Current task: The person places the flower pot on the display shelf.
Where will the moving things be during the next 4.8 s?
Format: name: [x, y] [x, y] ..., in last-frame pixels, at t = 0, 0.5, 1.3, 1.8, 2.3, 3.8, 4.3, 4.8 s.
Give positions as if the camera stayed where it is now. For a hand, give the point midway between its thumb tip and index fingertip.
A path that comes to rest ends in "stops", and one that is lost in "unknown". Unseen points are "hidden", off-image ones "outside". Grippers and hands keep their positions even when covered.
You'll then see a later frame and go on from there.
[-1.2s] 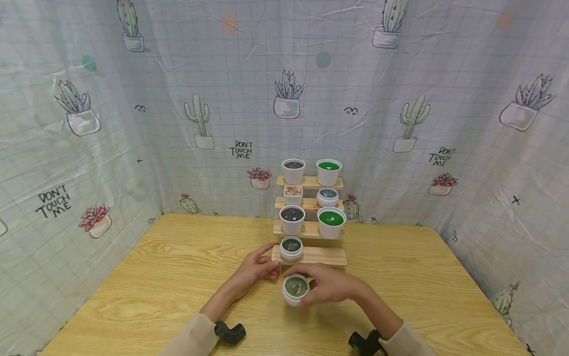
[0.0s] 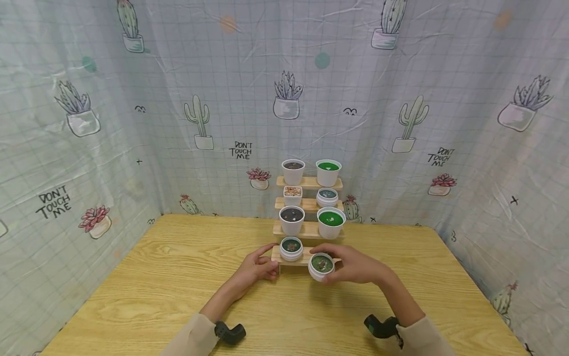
small round white flower pot with olive-green filling: [321, 266] [328, 260] [332, 259] [333, 258] [332, 257] [330, 251] stops
right hand: [314, 267] [322, 262] [326, 261] [329, 258] [331, 256] [333, 252] stops

